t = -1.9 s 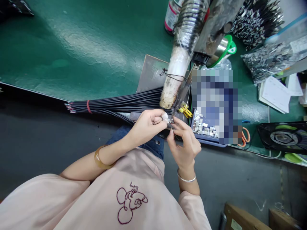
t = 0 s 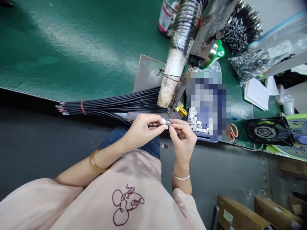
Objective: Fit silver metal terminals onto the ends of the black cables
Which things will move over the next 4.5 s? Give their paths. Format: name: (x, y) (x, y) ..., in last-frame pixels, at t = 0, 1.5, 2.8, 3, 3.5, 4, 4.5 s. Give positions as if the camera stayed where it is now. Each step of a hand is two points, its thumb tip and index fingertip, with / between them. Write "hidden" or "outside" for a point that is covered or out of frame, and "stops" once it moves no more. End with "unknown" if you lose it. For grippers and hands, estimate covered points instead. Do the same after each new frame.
silver metal terminal: (169, 123) (171, 120) (171, 116) (171, 117) (170, 120) (171, 131) (168, 127)
left hand: (166, 126)/(165, 129) (165, 123)/(165, 127) (167, 119)/(165, 122) (167, 120)/(165, 122) (166, 122)/(164, 125) (167, 131)/(164, 132) (164, 128)/(157, 139)
right hand: (171, 126)/(169, 127) (168, 131)/(168, 133) (171, 122)/(170, 123) (171, 123)/(171, 126) (170, 125)/(170, 126) (173, 131)/(173, 132) (169, 131)/(169, 128)

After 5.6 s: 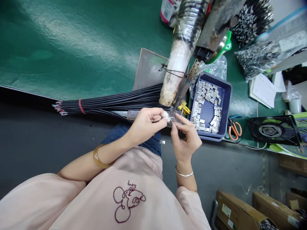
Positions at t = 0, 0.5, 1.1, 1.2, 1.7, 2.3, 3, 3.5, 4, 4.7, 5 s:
thin silver solder wire: (183, 110) (200, 121) (219, 134) (207, 111) (206, 112) (205, 114) (180, 110) hidden hidden hidden hidden
black cable: hidden hidden hidden hidden (114, 112) (113, 116) (118, 117) (115, 116) stops
silver metal terminal: (172, 119) (172, 116) (169, 140) (162, 136) hidden hidden hidden hidden hidden hidden hidden
silver metal terminal: hidden hidden hidden hidden (201, 122) (204, 127) (170, 123) (178, 122) (172, 120) (175, 115) (173, 117)
left hand: (168, 120)/(164, 125) (167, 118)/(164, 123) (161, 141)/(163, 145) (161, 138)/(162, 141) (160, 112)/(160, 115) (167, 126)/(166, 133) (169, 129)/(168, 132) (168, 125)/(166, 128) (169, 123)/(169, 126) (168, 117)/(169, 120) (168, 119)/(168, 123)
right hand: (174, 126)/(174, 126) (171, 126)/(171, 128) (221, 139)/(228, 134) (210, 130)/(214, 130) (201, 122)/(206, 125) (205, 125)/(208, 130) (173, 128)/(172, 129) (181, 133)/(179, 129) (173, 129)/(175, 131) (173, 124)/(172, 124) (173, 124)/(173, 125)

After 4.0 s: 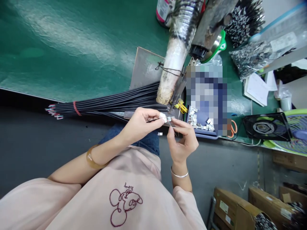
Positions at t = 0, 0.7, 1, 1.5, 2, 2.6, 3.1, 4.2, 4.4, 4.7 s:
silver metal terminal: (169, 119) (172, 114) (170, 115) (170, 117) (174, 128) (168, 123) (172, 120) (169, 118) (169, 116) (171, 115)
left hand: (166, 121)/(167, 125) (166, 116)/(166, 119) (166, 118)/(166, 122) (165, 119)/(165, 123) (169, 129)/(164, 134) (165, 127)/(162, 133) (163, 126)/(164, 129) (164, 119)/(163, 125) (164, 117)/(163, 123) (165, 116)/(162, 122)
right hand: (171, 128)/(172, 129) (170, 122)/(170, 123) (170, 123)/(170, 123) (170, 123)/(171, 124) (177, 124)/(178, 126) (169, 125)/(168, 126) (169, 127)/(168, 129) (169, 124)/(170, 124) stops

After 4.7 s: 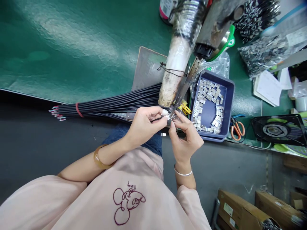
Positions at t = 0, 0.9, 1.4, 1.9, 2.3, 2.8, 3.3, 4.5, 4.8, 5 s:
thin silver solder wire: hidden hidden (221, 137) (217, 120) (215, 110) (181, 110) (182, 110) (182, 111) (181, 111) hidden
silver metal terminal: (173, 117) (173, 119) (169, 145) hidden hidden hidden hidden hidden hidden hidden
silver metal terminal: hidden hidden hidden (199, 117) (219, 123) (170, 122) (169, 123) (170, 123) (169, 121) (172, 125)
left hand: (167, 118)/(164, 124) (168, 122)/(166, 126) (161, 144)/(163, 148) (161, 116)/(162, 119) (165, 126)/(166, 127) (166, 128)/(166, 130) (166, 128)/(166, 130) (166, 128)/(167, 130) (165, 127)/(162, 133) (168, 127)/(165, 129)
right hand: (172, 124)/(172, 126) (171, 126)/(171, 127) (227, 151)/(229, 137) (200, 117)/(201, 120) (219, 121)/(221, 127) (173, 127)/(172, 126) (173, 128)/(171, 127) (174, 131)/(171, 129) (175, 129)/(173, 126) (180, 137)/(178, 132)

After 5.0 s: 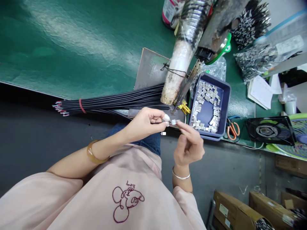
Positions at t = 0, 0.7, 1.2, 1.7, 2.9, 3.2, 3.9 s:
silver metal terminal: (174, 122) (174, 120) (174, 115) (174, 116) (174, 124) (169, 125) (172, 122)
left hand: (169, 124)/(167, 127) (168, 121)/(166, 126) (168, 117)/(169, 122) (168, 118)/(169, 123) (168, 126)/(161, 137) stops
right hand: (181, 133)/(180, 128) (174, 127)/(174, 129) (173, 124)/(173, 125) (174, 123)/(174, 125) (179, 127)/(180, 125) (169, 128)/(168, 127) (168, 126)/(168, 126)

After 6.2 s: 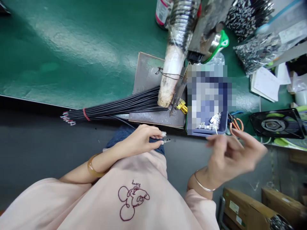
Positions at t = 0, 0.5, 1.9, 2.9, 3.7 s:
thin silver solder wire: (216, 128) hidden (182, 107) (183, 112) hidden
silver metal terminal: hidden (199, 119) (170, 123) (170, 119) (172, 116)
left hand: (162, 141)/(164, 142) (159, 113)/(159, 116) (166, 129)/(165, 130) (168, 120)/(167, 126) (167, 119)/(169, 120)
right hand: (217, 133)/(224, 130) (200, 118)/(200, 121) (172, 128)/(170, 129) (173, 129)/(171, 130) (173, 123)/(171, 123)

